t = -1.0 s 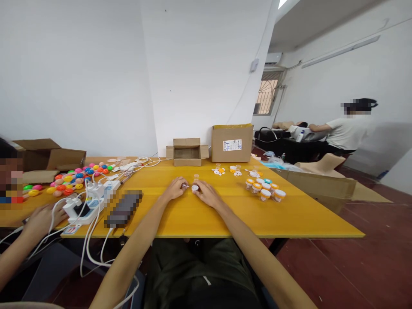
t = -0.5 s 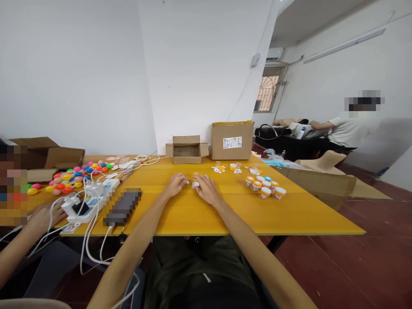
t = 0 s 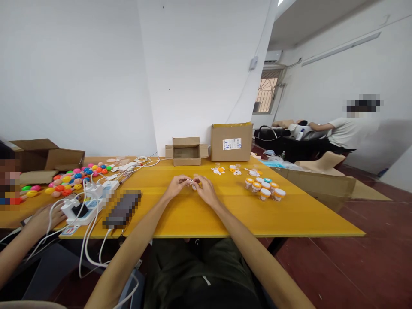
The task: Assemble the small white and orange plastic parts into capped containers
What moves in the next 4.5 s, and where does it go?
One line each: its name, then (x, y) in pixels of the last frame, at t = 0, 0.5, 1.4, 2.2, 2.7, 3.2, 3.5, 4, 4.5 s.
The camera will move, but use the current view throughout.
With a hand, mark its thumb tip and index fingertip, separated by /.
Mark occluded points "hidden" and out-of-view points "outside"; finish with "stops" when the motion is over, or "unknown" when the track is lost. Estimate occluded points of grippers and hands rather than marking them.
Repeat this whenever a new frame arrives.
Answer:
right hand: (192, 182)/(190, 185) (195, 178)/(193, 180) (192, 186)/(184, 183) (190, 189)/(181, 182) (192, 183)/(186, 184) (191, 183)/(187, 184) (195, 181)/(190, 183) stops

